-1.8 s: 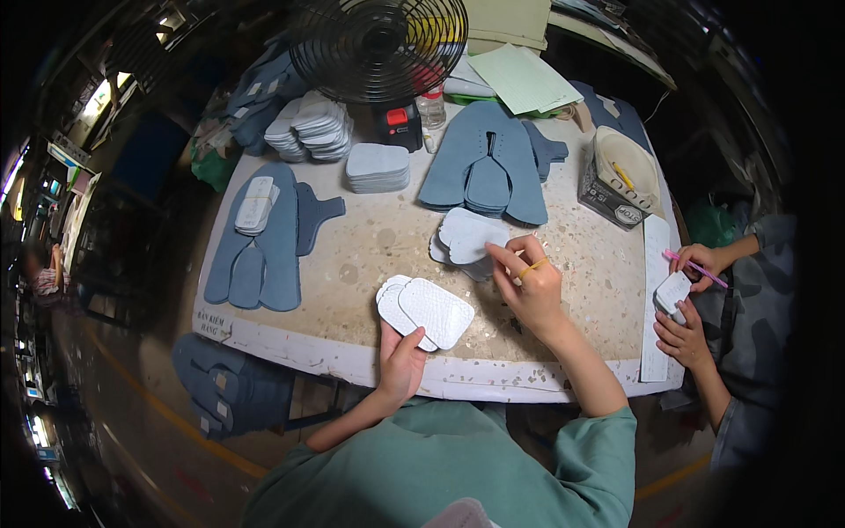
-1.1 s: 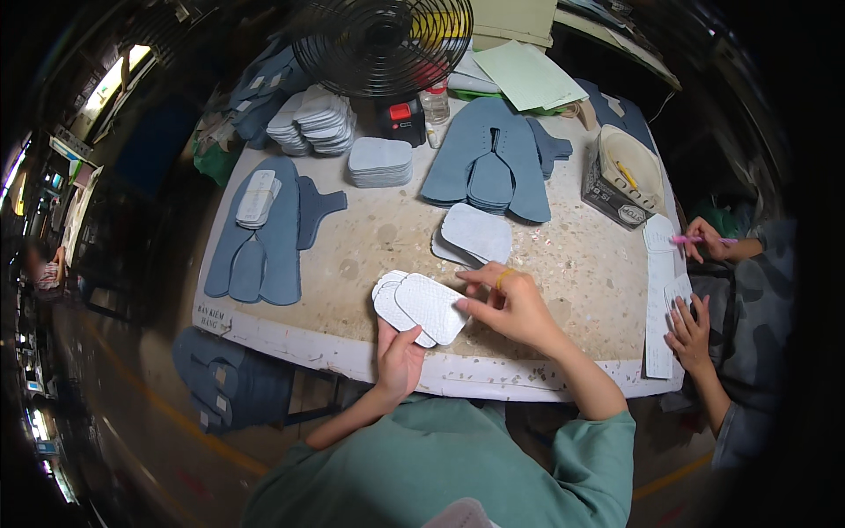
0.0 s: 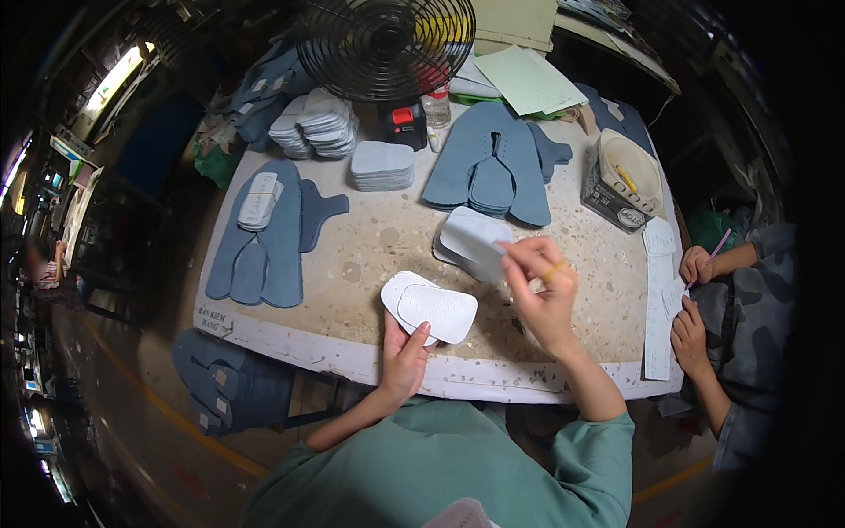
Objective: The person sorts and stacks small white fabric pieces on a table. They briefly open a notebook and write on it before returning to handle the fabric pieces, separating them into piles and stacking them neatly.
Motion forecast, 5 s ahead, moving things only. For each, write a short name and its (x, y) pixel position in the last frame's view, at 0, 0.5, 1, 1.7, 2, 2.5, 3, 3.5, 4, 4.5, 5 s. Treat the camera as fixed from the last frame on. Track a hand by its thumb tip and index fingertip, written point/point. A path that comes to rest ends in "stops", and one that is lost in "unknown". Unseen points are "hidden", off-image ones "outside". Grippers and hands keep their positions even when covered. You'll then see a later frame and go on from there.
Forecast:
stack of white fabric pieces: (473, 242) (473, 242) (473, 242) (473, 242) (473, 242) (473, 242) (473, 242) (473, 242) (476, 242) (435, 278) (425, 282)
left hand: (427, 326)/(403, 286) (406, 321)/(402, 286) (413, 320)/(409, 288) (420, 322)/(414, 290) (424, 327)/(414, 290) (432, 328)/(424, 287) (421, 323)/(424, 289) (364, 316)/(389, 283) (412, 317)/(422, 295) (426, 321)/(407, 284) (429, 322)/(385, 272)
right hand: (507, 261)/(501, 246) (478, 296)/(471, 278) (468, 306)/(459, 292) (474, 297)/(468, 280) (468, 296)/(466, 274) (499, 263)/(491, 253) (489, 285)/(471, 264) (436, 353)/(409, 333) (497, 271)/(493, 254) (448, 270)/(454, 250) (433, 289)/(427, 263)

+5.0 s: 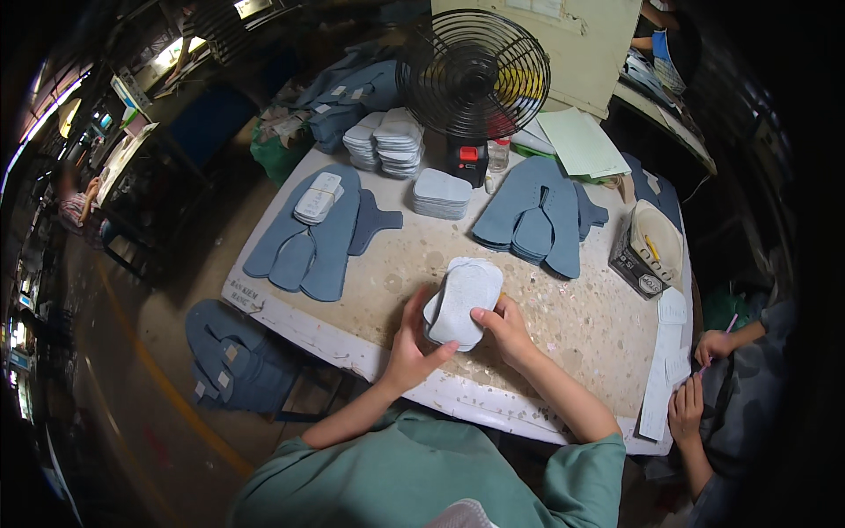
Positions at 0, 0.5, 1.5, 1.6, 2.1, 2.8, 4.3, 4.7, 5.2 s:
stack of white fabric pieces: (463, 304) (439, 315) (441, 230) (441, 226) stops
bundle of white fabric pieces: (399, 131) (399, 131) (399, 131) (399, 131) (399, 131) (397, 130) (449, 318) (468, 354) (446, 326)
yellow rubber band: hidden hidden hidden hidden hidden hidden (447, 306) (477, 329) (551, 310)
left hand: (456, 343)/(425, 290) (435, 348)/(414, 283) (432, 233)/(418, 223) (434, 226)/(416, 218) (435, 220)/(407, 218) (415, 152)/(401, 119) (430, 321)/(451, 307) (455, 357)/(478, 337) (431, 330)/(443, 320)
right hand: (466, 314)/(463, 291) (502, 286)/(478, 262) (483, 289)/(488, 264) (483, 290)/(486, 266) unknown

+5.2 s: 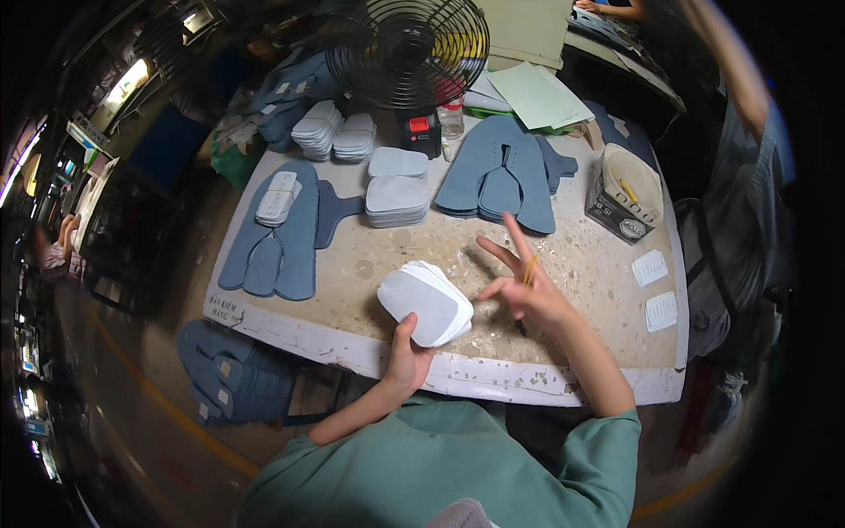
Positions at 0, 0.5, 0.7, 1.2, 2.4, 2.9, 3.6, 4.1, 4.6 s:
white fabric piece: hidden (435, 288) (474, 263) (473, 249) hidden hidden hidden hidden hidden
left hand: (409, 310)/(423, 298) (403, 319)/(410, 292) (409, 319)/(408, 292) (428, 322)/(414, 292) (412, 320)/(412, 292) (418, 318)/(413, 290) (409, 316)/(412, 291) (403, 314)/(412, 291) (410, 314)/(413, 292)
right hand: (497, 285)/(502, 218) (468, 311)/(470, 296) (509, 269)/(505, 262) (484, 292)/(481, 283) (501, 280)/(498, 268) (483, 294)/(480, 282) (503, 270)/(501, 255) stops

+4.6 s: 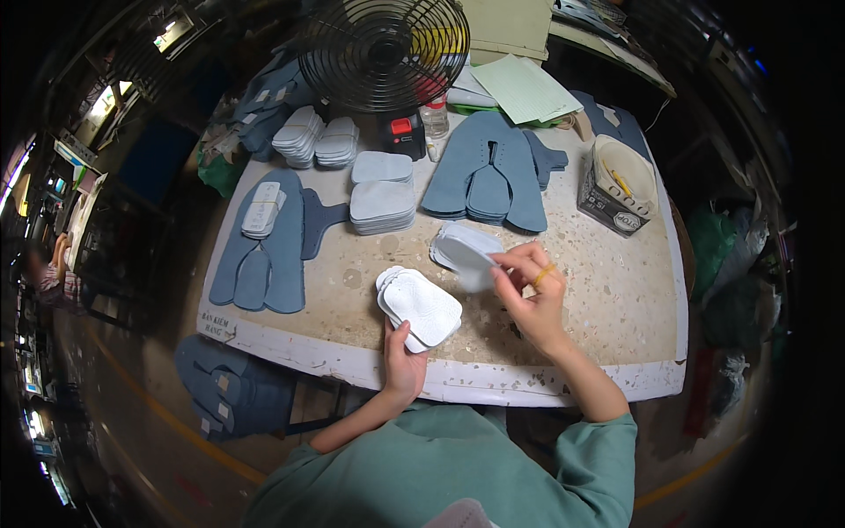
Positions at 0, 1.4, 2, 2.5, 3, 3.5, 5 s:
few white fabric pieces: hidden hidden hidden (485, 230) (487, 230) (511, 178) (511, 178)
left hand: (402, 321)/(404, 297) (422, 324)/(403, 298) (414, 324)/(404, 298) (421, 325)/(407, 298) (422, 326)/(408, 297) (413, 325)/(406, 299) (404, 322)/(408, 300)
right hand: (491, 277)/(487, 263) (507, 261)/(504, 251) (473, 315)/(471, 296) (477, 296)/(474, 266) (525, 241)/(522, 230) (517, 236)/(519, 232) (494, 275)/(476, 263)

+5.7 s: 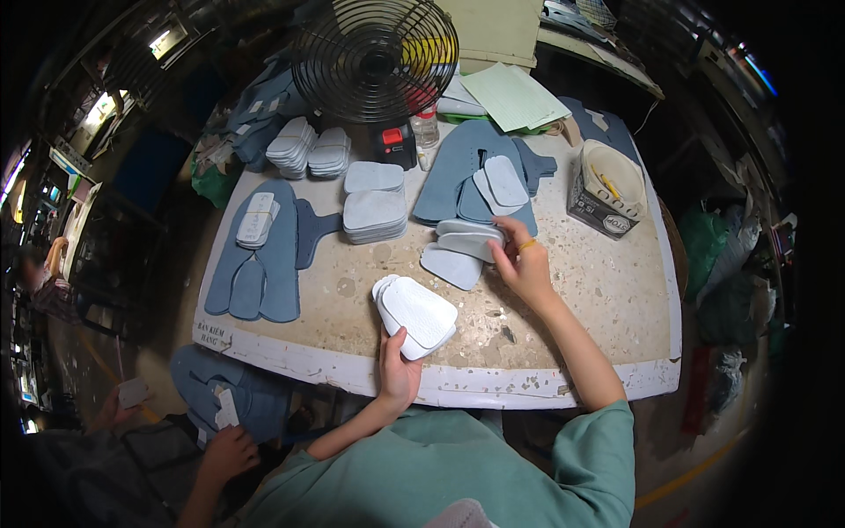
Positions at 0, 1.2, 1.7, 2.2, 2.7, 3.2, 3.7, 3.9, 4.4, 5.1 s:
left hand: (399, 329)/(400, 306) (384, 328)/(402, 305) (380, 328)/(401, 307) (388, 329)/(403, 307) (391, 328)/(398, 307) stops
right hand: (488, 251)/(490, 229) (448, 305)/(442, 280) (466, 291)/(466, 278) (446, 331)/(437, 323) (489, 252)/(487, 240) (454, 304)/(453, 294) (476, 277)/(470, 257) (458, 298)/(454, 280) (470, 278)/(462, 264) (457, 298)/(451, 284)

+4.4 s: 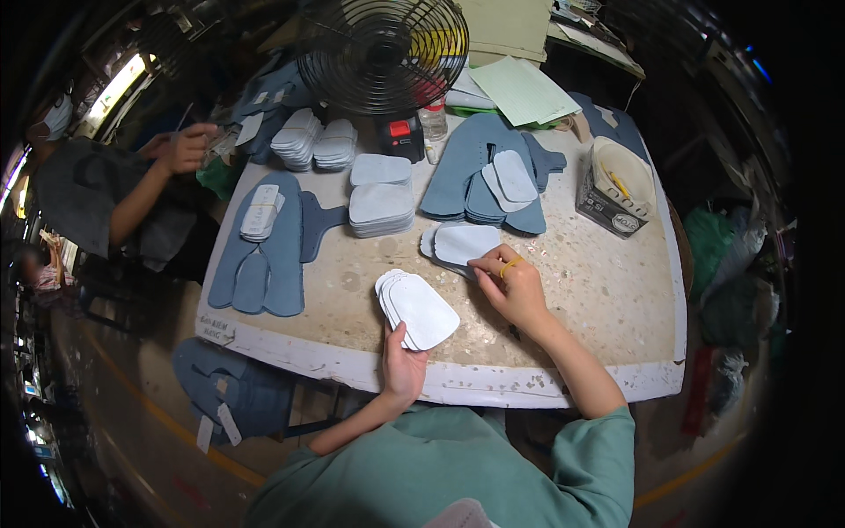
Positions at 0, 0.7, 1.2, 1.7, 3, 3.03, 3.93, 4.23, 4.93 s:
white fabric piece: hidden hidden hidden hidden (468, 241) (469, 242) (561, 197) (571, 233) (571, 233)
left hand: (397, 323)/(403, 299) (402, 323)/(402, 299) (402, 323)/(403, 297) (409, 324)/(403, 298) (413, 327)/(406, 299) (413, 328)/(407, 300) (420, 329)/(405, 298) (420, 329)/(405, 298) (400, 322)/(406, 300)
right hand: (477, 274)/(469, 260) (463, 294)/(458, 280) (470, 285)/(469, 264) (467, 297)/(460, 280) (485, 269)/(489, 249) (484, 271)/(489, 249) (576, 218)/(579, 211) (525, 256)/(531, 245) (455, 322)/(450, 298)

